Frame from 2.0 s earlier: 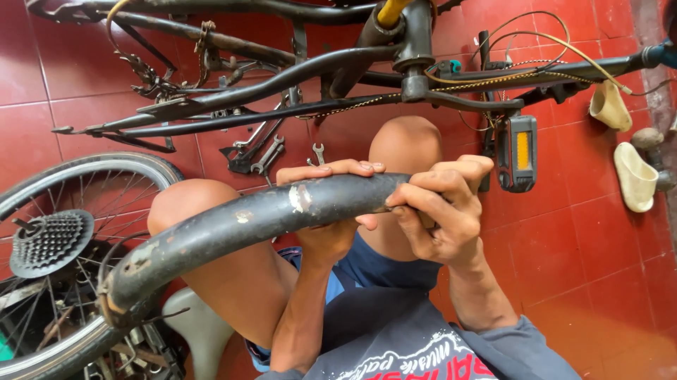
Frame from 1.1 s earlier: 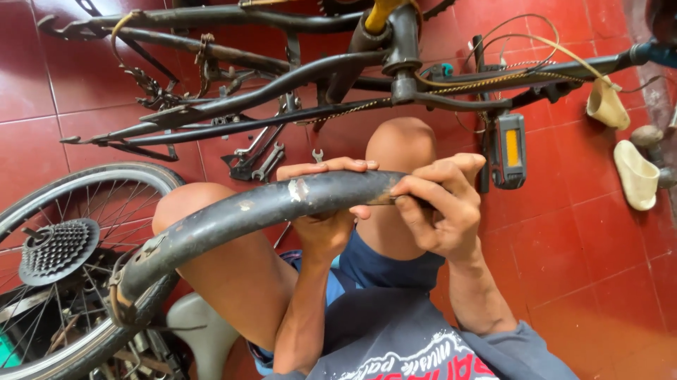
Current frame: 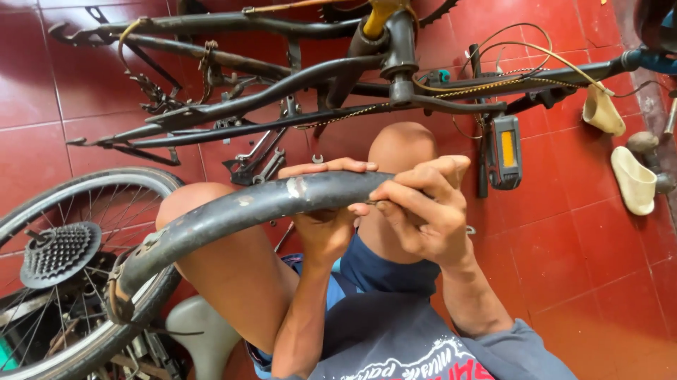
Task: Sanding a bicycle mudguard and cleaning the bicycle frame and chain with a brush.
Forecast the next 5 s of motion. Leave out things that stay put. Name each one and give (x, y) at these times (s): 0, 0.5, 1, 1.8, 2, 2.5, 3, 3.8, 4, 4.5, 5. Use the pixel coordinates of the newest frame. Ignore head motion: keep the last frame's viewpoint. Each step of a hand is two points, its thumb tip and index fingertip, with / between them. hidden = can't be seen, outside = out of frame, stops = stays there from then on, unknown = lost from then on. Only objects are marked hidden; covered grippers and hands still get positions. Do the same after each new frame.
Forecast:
small piece of sandpaper: (374, 201) (388, 194) (381, 196) (379, 193) (400, 194) (383, 205) (388, 199) (393, 197) (383, 204) (375, 209) (370, 208)
left hand: (369, 207)/(321, 159) (372, 205)/(320, 160) (376, 207)/(326, 160) (374, 199)/(330, 156) (371, 202)/(341, 159) (380, 203)/(352, 163) (387, 204)/(338, 160) (383, 207)/(334, 163) (383, 205)/(334, 162) (381, 209)/(332, 164) (375, 213)/(327, 163)
right hand: (377, 192)/(375, 189) (384, 192)/(381, 189) (382, 195)/(380, 189) (379, 189)/(379, 186) (400, 193)/(399, 189) (384, 201)/(385, 197) (388, 193)/(387, 190) (388, 194)/(386, 192) (385, 196)/(384, 193) (375, 199)/(376, 202) (373, 202)/(370, 203)

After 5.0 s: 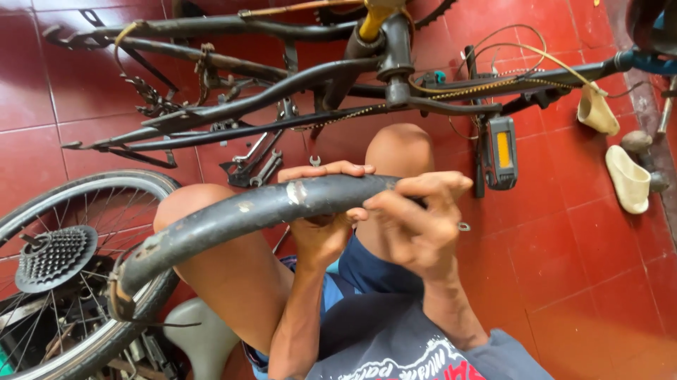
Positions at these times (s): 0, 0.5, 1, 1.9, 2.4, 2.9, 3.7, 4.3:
black curved bicycle mudguard: (274, 203) (272, 206) (268, 204) (272, 201) (278, 208) (271, 207) (261, 220) (270, 219)
yellow-handled brush: (378, 15) (378, 15) (384, 23) (407, 189) (400, 206) (410, 207) (431, 212) (393, 211)
small piece of sandpaper: (368, 208) (496, 168) hidden hidden hidden hidden hidden hidden
left hand: (373, 212)/(326, 164) (367, 219)/(322, 165) (362, 220)/(309, 175) (355, 212)/(311, 171) (359, 214)/(319, 175) (354, 219)/(315, 178) (339, 230)/(308, 187) (343, 229)/(311, 188)
right hand: (371, 201)/(369, 203) (492, 143)/(459, 163) (345, 37)/(351, 22) (458, 184)/(372, 158) (405, 222)/(373, 191) (409, 225)/(383, 200) (440, 222)/(427, 200) (402, 226)/(377, 201)

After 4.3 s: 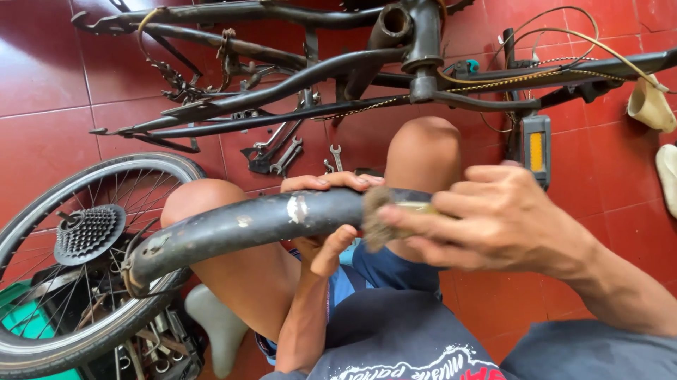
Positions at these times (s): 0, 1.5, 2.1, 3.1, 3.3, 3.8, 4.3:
yellow-handled brush: (404, 213) outside (401, 6) stops
small piece of sandpaper: hidden hidden (421, 195) (400, 210) (404, 214) stops
left hand: (350, 230)/(319, 185) (341, 232)/(312, 186) (370, 239)/(328, 172) (380, 236)/(333, 190) (380, 237)/(332, 194) stops
right hand: (414, 227)/(388, 201) outside (421, 203)/(422, 182) (401, 213)/(402, 209) (406, 218)/(408, 213) (406, 214)/(402, 216) (403, 215)/(400, 210)

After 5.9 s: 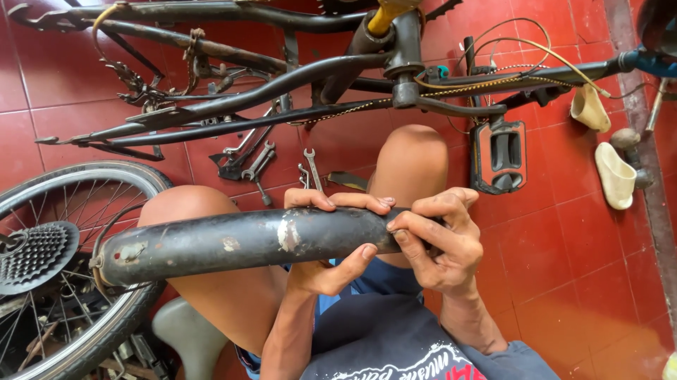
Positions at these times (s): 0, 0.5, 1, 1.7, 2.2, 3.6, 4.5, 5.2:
small piece of sandpaper: (392, 231) (395, 228) (396, 225) (398, 230) (393, 233) (401, 219) (389, 220) (397, 222)
right hand: (397, 225)/(392, 225) (397, 224)/(393, 223) (400, 223)/(394, 222) (401, 225)/(397, 225) (396, 230)/(392, 228) (404, 217)/(396, 214) (387, 215)/(388, 215) (396, 217)/(393, 219)

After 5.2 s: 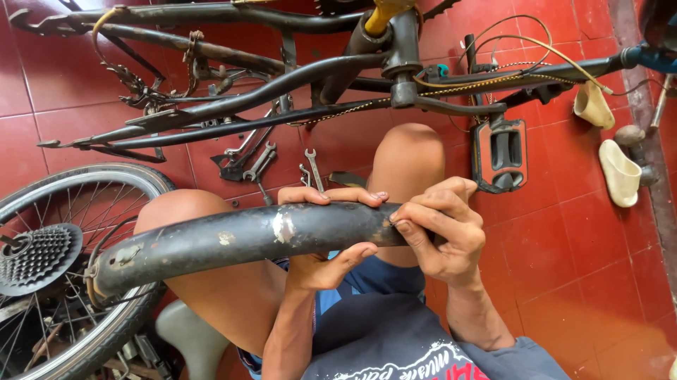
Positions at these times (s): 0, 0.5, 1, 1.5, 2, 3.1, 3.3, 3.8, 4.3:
small piece of sandpaper: (395, 221) (394, 219) (430, 211) (442, 222) (454, 234) (382, 226) (383, 223) (387, 217) (383, 216)
left hand: (375, 250)/(321, 203) (384, 252)/(352, 200) (385, 249)/(355, 197) (370, 255)/(316, 203) (359, 269)/(316, 207) (366, 253)/(319, 200) (380, 259)/(365, 198) (372, 254)/(320, 198) (372, 252)/(318, 198)
right hand: (394, 216)/(391, 217) (395, 217)/(392, 217) (438, 205)/(426, 200) (412, 270)/(410, 274) (461, 239)/(453, 228) (379, 222)/(382, 217) (381, 220)/(381, 217) (386, 213)/(383, 212) (382, 214)/(381, 211)

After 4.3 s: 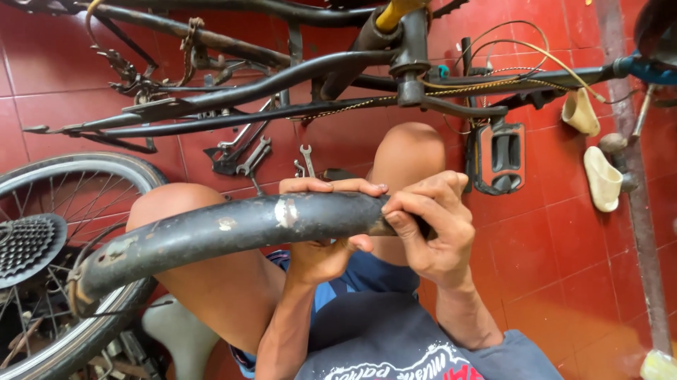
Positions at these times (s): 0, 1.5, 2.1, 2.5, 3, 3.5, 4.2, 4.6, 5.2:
black curved bicycle mudguard: (264, 221) (263, 220) (262, 218) (260, 216) (260, 211) (256, 213) (258, 213) (289, 214) (264, 235)
small piece of sandpaper: (385, 213) (385, 226) (380, 230) (374, 230) (395, 224) (389, 221) (382, 223) hidden hidden
left hand: (376, 249)/(320, 194) (374, 245)/(317, 195) (372, 230)/(319, 193) (370, 235)/(315, 191) (381, 235)/(346, 178) (375, 228)/(314, 186) (378, 231)/(332, 176) (362, 244)/(308, 186) (355, 267)/(310, 206)
right hand: (385, 211)/(383, 209) (382, 226)/(383, 221) (378, 235)/(378, 222) (370, 231)/(373, 223) (393, 222)/(396, 218) (390, 218)/(386, 215) (381, 222)/(381, 215) (538, 197)/(538, 174) (354, 276)/(362, 234)

